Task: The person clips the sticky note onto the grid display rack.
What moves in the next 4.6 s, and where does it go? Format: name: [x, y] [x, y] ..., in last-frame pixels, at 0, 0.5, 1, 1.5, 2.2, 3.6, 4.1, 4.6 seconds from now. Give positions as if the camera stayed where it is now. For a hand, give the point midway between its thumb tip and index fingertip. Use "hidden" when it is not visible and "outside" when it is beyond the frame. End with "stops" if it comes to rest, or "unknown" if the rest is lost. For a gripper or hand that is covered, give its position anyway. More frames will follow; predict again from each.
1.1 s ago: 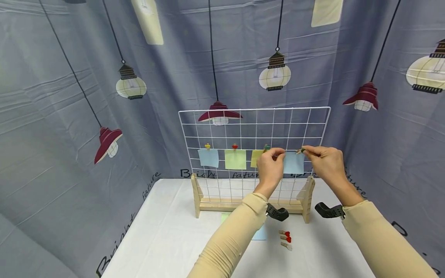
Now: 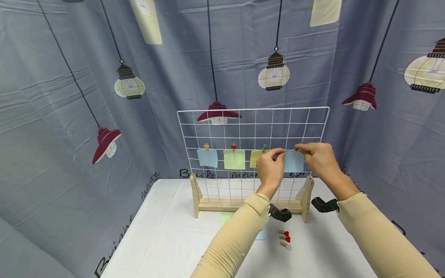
left hand: [291, 151] [291, 151] [288, 154] [283, 163] [278, 170] [249, 195] [237, 201] [229, 206]
right hand: [305, 147] [305, 147] [303, 145] [306, 155] [293, 171] [287, 194] [289, 202] [291, 208]

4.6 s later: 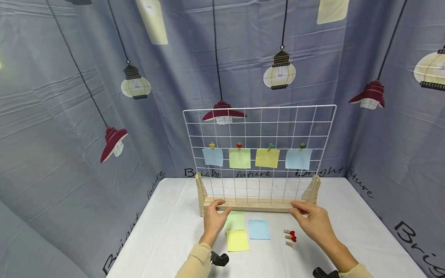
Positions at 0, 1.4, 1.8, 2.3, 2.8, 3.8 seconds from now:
green sticky note: [235, 221] [236, 219] [235, 218] [231, 216] [229, 211] [225, 216]
clothespin with red heart: [290, 232] [290, 232] [290, 232] [290, 232] [290, 232] [291, 223]
left hand: [234, 205] [234, 215] [234, 214] [231, 211] [230, 206] [227, 212]
right hand: [297, 207] [299, 219] [302, 222] [302, 225] [300, 231] [300, 225]

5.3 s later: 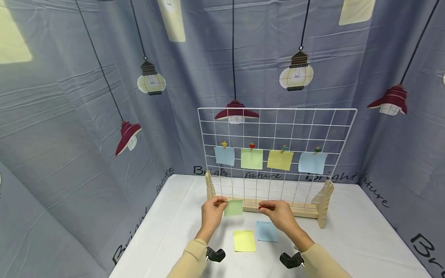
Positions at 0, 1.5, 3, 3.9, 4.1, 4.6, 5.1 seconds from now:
green sticky note: [234, 207] [238, 186] [237, 184] [240, 187] stops
clothespin with red heart: [260, 207] [244, 178] [240, 177] stops
left hand: [233, 202] [236, 179] [237, 179] [238, 184] [238, 185] [243, 189] [248, 200]
right hand: [265, 208] [249, 178] [245, 176] [250, 179] [252, 183] [260, 189] [271, 196]

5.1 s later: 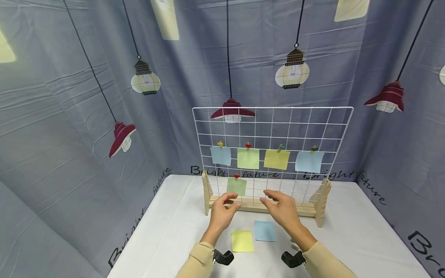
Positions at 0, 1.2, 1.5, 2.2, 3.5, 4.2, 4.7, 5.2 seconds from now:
yellow sticky note: [243, 241] [243, 241] [243, 241] [242, 241] [244, 227] [243, 223] [247, 218] [254, 212]
clothespin with red heart: [293, 240] [293, 240] [293, 240] [293, 240] [297, 242] [301, 234] [295, 223] [284, 208]
left hand: [244, 200] [241, 224] [242, 230] [241, 233] [241, 221] [243, 214] [247, 208] [254, 202]
right hand: [268, 196] [297, 213] [299, 218] [304, 224] [305, 243] [309, 235] [301, 223] [289, 209]

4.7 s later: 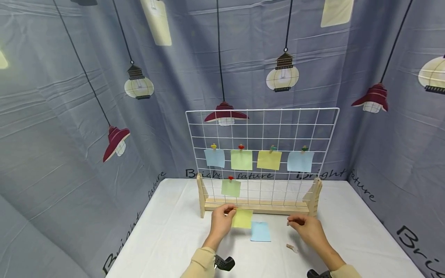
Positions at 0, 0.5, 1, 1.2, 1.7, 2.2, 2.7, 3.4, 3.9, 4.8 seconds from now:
yellow sticky note: [242, 219] [249, 213] [252, 204] [253, 201] [254, 196] [253, 193] stops
clothespin with red heart: [289, 222] [278, 208] [266, 199] [263, 194] [260, 186] [259, 182] [257, 181] stops
left hand: [242, 209] [248, 202] [251, 195] [253, 192] [251, 187] [251, 184] [251, 183] [252, 183] [252, 185] [255, 193]
right hand: [295, 222] [283, 208] [272, 199] [269, 195] [267, 186] [264, 182] [262, 181] [261, 179] [263, 179] [272, 193]

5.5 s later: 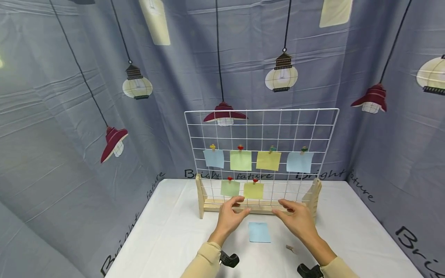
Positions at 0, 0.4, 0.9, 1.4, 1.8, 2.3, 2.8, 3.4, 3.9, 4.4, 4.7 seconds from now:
blue sticky note: [259, 232] [259, 232] [259, 232] [259, 232] [260, 231] [256, 226] [254, 221] [254, 222] [259, 220] [266, 215] [270, 207]
clothespin with white decoration: [290, 248] [290, 248] [290, 248] [290, 248] [290, 248] [290, 248] [291, 248] [292, 248] [294, 234] [297, 216] [300, 208]
left hand: [254, 204] [254, 209] [257, 215] [259, 224] [258, 227] [254, 218] [251, 214] [251, 214] [257, 212] [263, 206] [267, 201]
right hand: [281, 205] [289, 210] [299, 217] [306, 222] [304, 225] [301, 231] [300, 246] [300, 250] [300, 236] [301, 217] [304, 208]

